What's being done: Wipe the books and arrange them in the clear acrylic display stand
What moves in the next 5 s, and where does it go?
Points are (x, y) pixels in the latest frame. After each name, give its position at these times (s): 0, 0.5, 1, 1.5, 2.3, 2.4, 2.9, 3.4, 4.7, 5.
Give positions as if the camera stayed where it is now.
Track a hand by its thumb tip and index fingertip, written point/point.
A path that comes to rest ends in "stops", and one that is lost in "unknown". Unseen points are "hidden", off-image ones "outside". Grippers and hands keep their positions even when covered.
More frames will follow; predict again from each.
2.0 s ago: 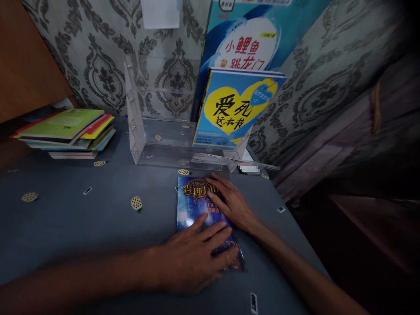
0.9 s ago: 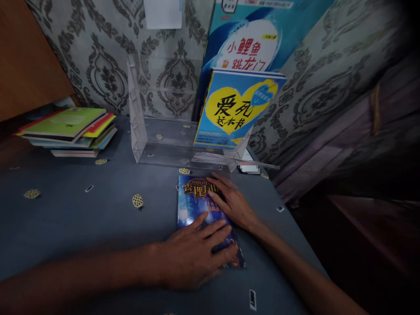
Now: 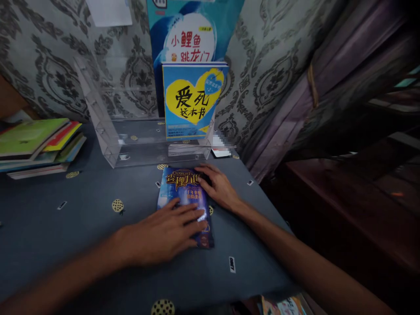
left hand: (194, 238)/(207, 221) (179, 187)/(180, 172) (161, 177)/(163, 176) (161, 178)/(162, 177) (160, 178)/(162, 175) (160, 178)/(163, 175) (157, 176)/(158, 172) (154, 182)/(149, 176) (155, 184)/(149, 181) (155, 184)/(150, 181)
right hand: (199, 177)/(192, 170) (197, 246)/(196, 202) (207, 238)/(196, 206) (177, 187)/(171, 173) (184, 216)/(181, 192) (184, 218)/(180, 195) (185, 214)/(180, 194) (187, 211)/(183, 192) (189, 211)/(186, 193) (190, 211)/(187, 192)

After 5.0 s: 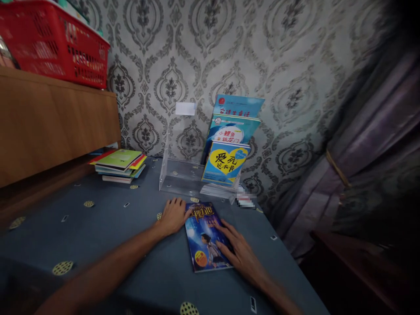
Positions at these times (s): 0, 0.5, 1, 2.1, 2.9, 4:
dark blue book with gold title: (205, 234) (205, 234) (205, 234) (221, 225) (231, 167) (224, 180)
left hand: (191, 210)/(185, 207) (189, 208)/(185, 206) (181, 206)/(182, 209) (215, 198)/(213, 200) (219, 154)/(221, 150) (213, 169)/(212, 169)
right hand: (217, 240)/(213, 226) (203, 216)/(201, 205) (205, 215)/(202, 205) (231, 203)/(228, 202) (244, 164)/(241, 163) (237, 179)/(237, 176)

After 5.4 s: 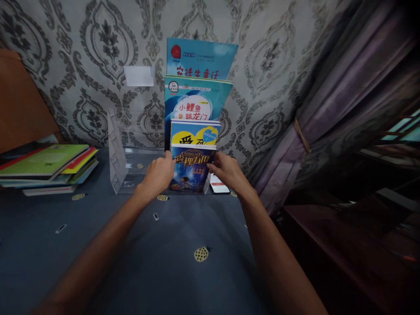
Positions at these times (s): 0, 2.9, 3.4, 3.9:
left hand: (174, 161)/(170, 160) (170, 166)/(172, 171) stops

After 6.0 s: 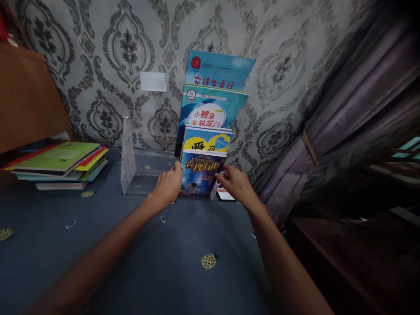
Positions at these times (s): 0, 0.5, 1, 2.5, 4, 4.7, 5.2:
light green book with girl on cover: (60, 156) (60, 156) (60, 156) (60, 156) hidden (56, 169) (63, 193)

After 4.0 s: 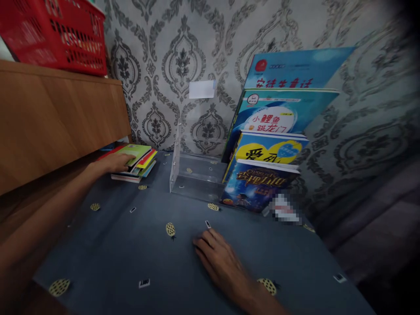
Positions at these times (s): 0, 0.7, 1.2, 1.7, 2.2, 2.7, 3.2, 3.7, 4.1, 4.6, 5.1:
light green book with girl on cover: hidden (130, 165) (133, 185) (151, 225) (152, 221) (191, 261) (192, 260) (194, 256) stops
right hand: (199, 248)/(195, 251) (198, 248)/(193, 251) (197, 248)/(193, 251) (203, 242)/(195, 231) (198, 249)/(190, 243) (203, 247)/(197, 240) (203, 254)/(199, 231) (212, 253)/(209, 231) (213, 252)/(210, 232) (217, 241)/(211, 230) (221, 240)/(214, 232)

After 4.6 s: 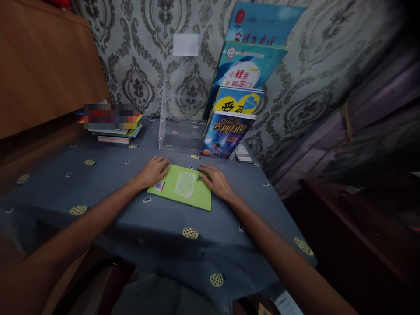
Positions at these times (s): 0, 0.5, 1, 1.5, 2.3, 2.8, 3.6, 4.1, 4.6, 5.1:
light green book with girl on cover: (182, 186) (182, 185) (182, 185) (185, 188) (194, 161) (200, 176) (201, 184) stops
left hand: (168, 167)/(170, 166) (167, 169)/(167, 169) (169, 170)/(170, 170) (186, 210)/(191, 188) (181, 155)/(178, 163) (191, 152)/(184, 165) (186, 169)/(191, 161) (190, 174)/(191, 164) (187, 189)/(191, 164) (189, 185)/(192, 164)
right hand: (200, 174)/(196, 169) (203, 174)/(198, 171) (203, 174)/(197, 171) (203, 178)/(195, 173) (210, 166)/(206, 167) (216, 156)/(212, 164) (185, 178)/(182, 164) (207, 171)/(204, 162) (206, 173)/(204, 164) (211, 170)/(208, 163)

